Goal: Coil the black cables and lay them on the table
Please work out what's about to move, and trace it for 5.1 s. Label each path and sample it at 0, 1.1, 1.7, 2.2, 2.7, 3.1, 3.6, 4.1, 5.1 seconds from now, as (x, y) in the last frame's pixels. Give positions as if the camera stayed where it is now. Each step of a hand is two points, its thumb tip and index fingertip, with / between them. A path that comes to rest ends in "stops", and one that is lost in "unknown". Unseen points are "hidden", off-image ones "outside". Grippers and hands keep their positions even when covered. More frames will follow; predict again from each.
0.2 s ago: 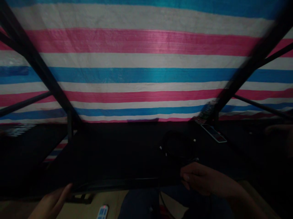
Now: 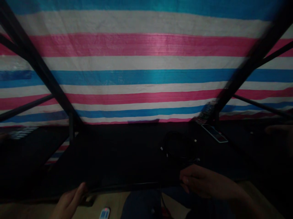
thin black cable: (137, 184) (140, 163) (152, 177) (133, 158) (154, 175) (136, 171) (154, 180) (143, 177) (141, 159)
left hand: (86, 186)/(86, 199) (91, 168)/(92, 170) (138, 167)/(130, 187) (85, 150)/(84, 162) (145, 164)/(137, 182) (98, 156)/(95, 164) (144, 171)/(136, 188) (119, 161)/(111, 177) unknown
right hand: (179, 178)/(186, 192) (187, 182)/(195, 195) (166, 185)/(174, 196) (189, 166)/(199, 179) (167, 177)/(172, 188) (176, 178)/(187, 189) (163, 180)/(172, 191) (172, 181)/(181, 191) (218, 142)/(219, 152)

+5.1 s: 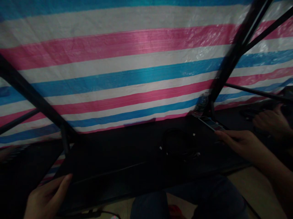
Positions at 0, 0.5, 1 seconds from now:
thin black cable: (140, 163) (143, 161) (145, 188)
right hand: (214, 135)/(218, 144) (212, 142)/(220, 156) (193, 204)/(193, 209)

